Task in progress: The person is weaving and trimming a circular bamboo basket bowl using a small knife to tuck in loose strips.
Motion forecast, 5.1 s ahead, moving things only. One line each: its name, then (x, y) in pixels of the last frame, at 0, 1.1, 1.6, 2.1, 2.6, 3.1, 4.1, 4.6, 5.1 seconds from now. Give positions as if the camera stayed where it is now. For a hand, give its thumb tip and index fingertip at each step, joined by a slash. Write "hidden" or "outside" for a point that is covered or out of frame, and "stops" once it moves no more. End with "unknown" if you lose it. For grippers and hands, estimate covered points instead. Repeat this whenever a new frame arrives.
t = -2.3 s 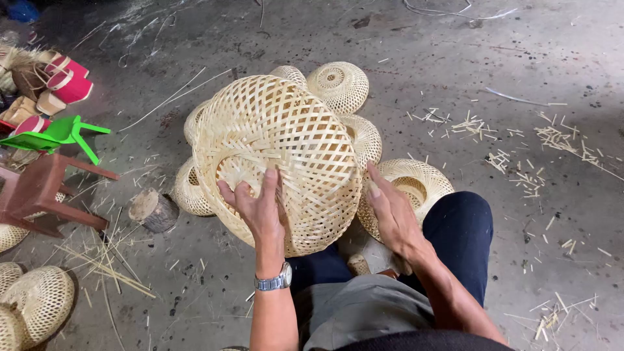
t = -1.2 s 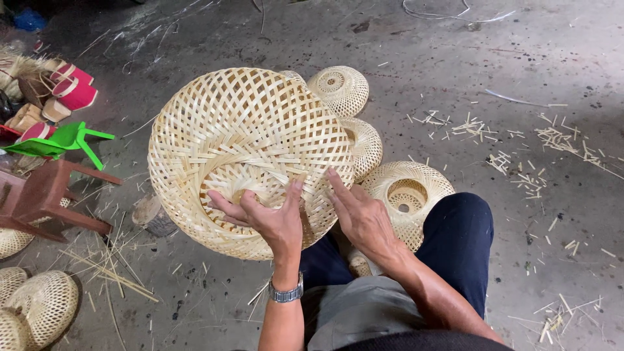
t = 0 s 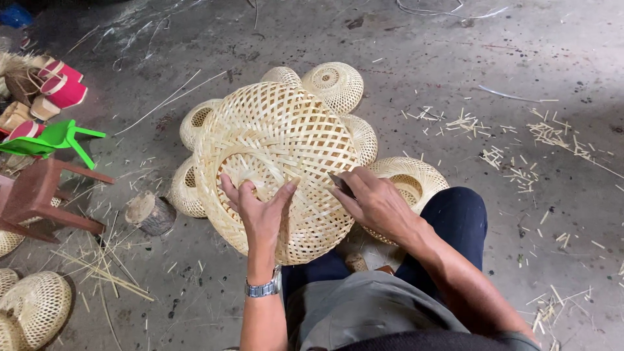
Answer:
large woven bamboo basket: (275, 172) (280, 173) (262, 166) (252, 156) (244, 152) (251, 164) (265, 157) (275, 143) (284, 148)
knife with wooden handle: (366, 203) (402, 246) (372, 222) (366, 236) (364, 235) (381, 224) (419, 201) (431, 188) (419, 199)
left hand: (294, 185)/(256, 182) (280, 183)/(264, 180) (289, 181)/(252, 184) (298, 178)/(249, 177) (303, 176)/(255, 180) (304, 177)/(258, 180) (306, 183)/(262, 166) (314, 180)/(272, 155) (322, 181)/(282, 152)
right hand: (334, 196)/(341, 181) (374, 190)/(375, 166) (348, 202)/(352, 171) (333, 205)/(340, 167) (330, 198)/(339, 157) (337, 200)/(331, 172) (365, 199)/(358, 157) (359, 213)/(334, 177) (353, 214)/(331, 190)

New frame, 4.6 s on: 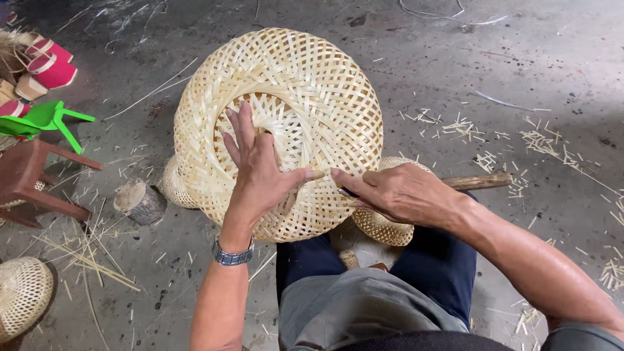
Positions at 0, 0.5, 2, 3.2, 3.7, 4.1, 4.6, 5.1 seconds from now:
large woven bamboo basket: (278, 135) (286, 140) (334, 197) (329, 194) (330, 195) (327, 194) (328, 192) (306, 164)
knife with wooden handle: (429, 185) (417, 196) hidden hidden hidden hidden (411, 166) (413, 195)
left hand: (313, 173)/(273, 147) (321, 176)/(282, 144) (315, 316)/(321, 270) (250, 277)/(260, 260) (282, 284)/(296, 262) (286, 277)/(300, 259) (346, 213)/(313, 190) (335, 190)/(275, 162)
right hand: (358, 207)/(335, 170) (352, 208)/(332, 183) (386, 179)/(400, 142) (382, 180)/(396, 140) (382, 181)/(397, 141) (380, 181)/(394, 141) (379, 194)/(406, 143) (395, 187)/(396, 166)

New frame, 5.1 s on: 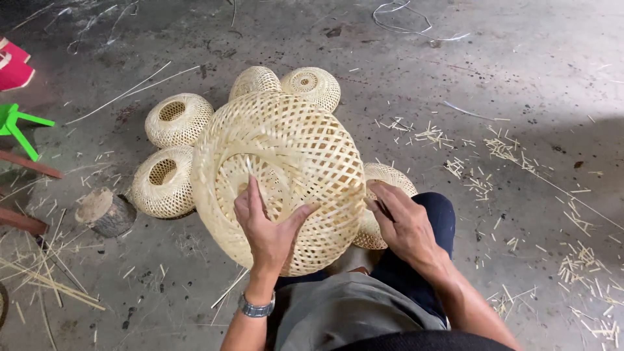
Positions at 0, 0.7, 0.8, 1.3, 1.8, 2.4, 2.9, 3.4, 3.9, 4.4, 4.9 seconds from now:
large woven bamboo basket: (279, 182) (264, 170) (265, 167) (264, 156) (268, 156) (251, 160) (258, 163) (281, 184) (270, 182) (293, 218) (293, 219)
knife with wooden handle: (388, 214) (402, 189) (402, 190) (405, 210) (375, 222) (402, 212) (402, 209) (409, 206) (404, 215) (400, 215) (409, 197)
left hand: (309, 209)/(246, 179) (307, 224)/(260, 158) (305, 225)/(261, 158) (298, 225)/(240, 156) (298, 200)/(234, 163) (282, 194)/(211, 163) (284, 196)/(217, 162) (286, 202)/(239, 164) (296, 203)/(244, 156) (288, 226)/(253, 193) (291, 227)/(257, 194)
right hand: (370, 206)/(371, 185) (358, 212)/(344, 189) (361, 214)/(345, 191) (374, 184)/(385, 157) (344, 202)/(359, 156) (347, 205)/(353, 164) (341, 207)/(331, 169) (350, 217)/(329, 197) (353, 215)/(338, 186) (348, 227)/(323, 206) (353, 219)/(324, 205)

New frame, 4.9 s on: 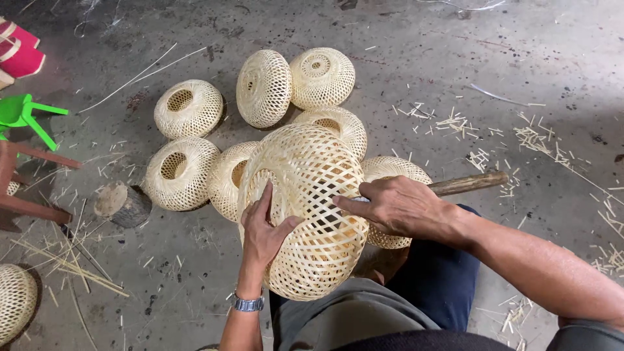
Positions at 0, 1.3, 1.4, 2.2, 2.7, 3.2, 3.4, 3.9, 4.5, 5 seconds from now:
large woven bamboo basket: (303, 212) (240, 169) (239, 169) (235, 167) (234, 169) (235, 170) (241, 171) (232, 164) (221, 156) (237, 162)
knife with wooden handle: (427, 190) (387, 211) (387, 210) (370, 230) (370, 217) (369, 218) (371, 214) (397, 225) (390, 201) (379, 174)
left hand: (301, 219)/(267, 184) (296, 194)/(226, 164) (296, 196)/(226, 164) (299, 192)/(229, 168) (290, 191)/(223, 170) (294, 193)/(228, 170) (299, 192)/(234, 168) (278, 187)/(213, 163) (269, 190)/(205, 159) (277, 196)/(226, 153)
right hand: (366, 212)/(335, 198) (336, 202)/(339, 158) (333, 201)/(337, 156) (327, 213)/(318, 183) (329, 207)/(337, 158) (322, 198)/(313, 169) (324, 195)/(319, 168) (345, 210)/(340, 176) (333, 195)/(334, 154) (335, 195)/(325, 176)

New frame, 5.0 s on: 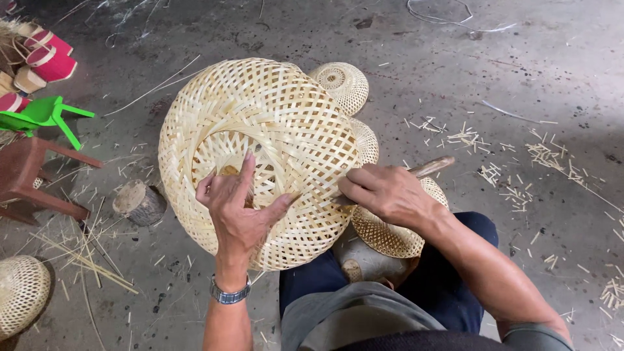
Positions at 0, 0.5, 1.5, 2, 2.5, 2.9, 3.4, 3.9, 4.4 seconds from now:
large woven bamboo basket: (258, 164) (278, 173) (253, 152) (240, 155) (245, 157) (250, 156) stops
knife with wooden handle: (394, 181) (398, 190) (398, 219) (374, 231) (374, 232) (384, 231) (413, 200) (413, 189) (414, 199)
left hand: (294, 199)/(249, 155) (302, 207)/(269, 155) (300, 179)/(257, 137) (298, 173)/(245, 139) (302, 172)/(249, 139) (314, 166)/(265, 138) (291, 163)/(263, 138) (300, 162)/(276, 134) (289, 162)/(264, 134)
right hand: (350, 200)/(342, 181) (357, 213)/(345, 196) (348, 220)/(348, 173) (326, 219)/(319, 184) (326, 213)/(319, 187) (344, 200)/(343, 177) (347, 202)/(334, 167) (342, 201)/(316, 173) (360, 187)/(348, 158)

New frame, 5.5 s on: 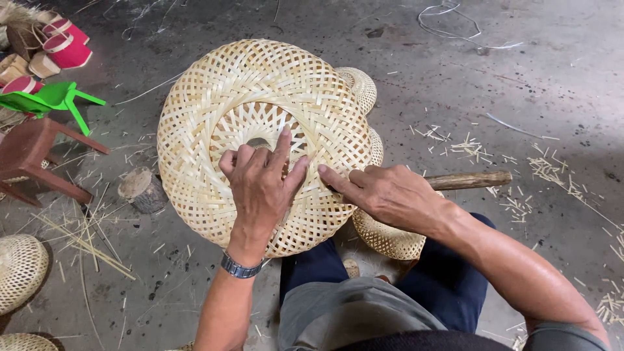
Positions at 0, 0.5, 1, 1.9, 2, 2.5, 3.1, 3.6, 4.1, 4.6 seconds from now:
large woven bamboo basket: (263, 148) (280, 154) (271, 146) (276, 149) (277, 144) (291, 141) (296, 160) (306, 177) (283, 178) (267, 174)
knife with wooden handle: (424, 183) (410, 189) (416, 189) (417, 204) (408, 210) (380, 221) (385, 228) (387, 238) (392, 253) (377, 244)
left hand: (309, 162)/(288, 130) (312, 170)/(298, 137) (316, 170)/(299, 138) (306, 172)/(290, 139) (302, 169)/(285, 139) (291, 176)/(255, 147) (293, 179)/(252, 164) (302, 193)/(265, 177) (319, 208)/(257, 193) (326, 208)/(258, 195)
right hand: (350, 201)/(322, 165) (347, 203)/(325, 183) (351, 204)/(332, 167) (406, 140)/(408, 120) (393, 161)/(391, 177) (345, 211)/(364, 169) (354, 207)/(357, 193) (357, 219)/(360, 210) (373, 223)/(374, 197) (352, 225)/(363, 190)

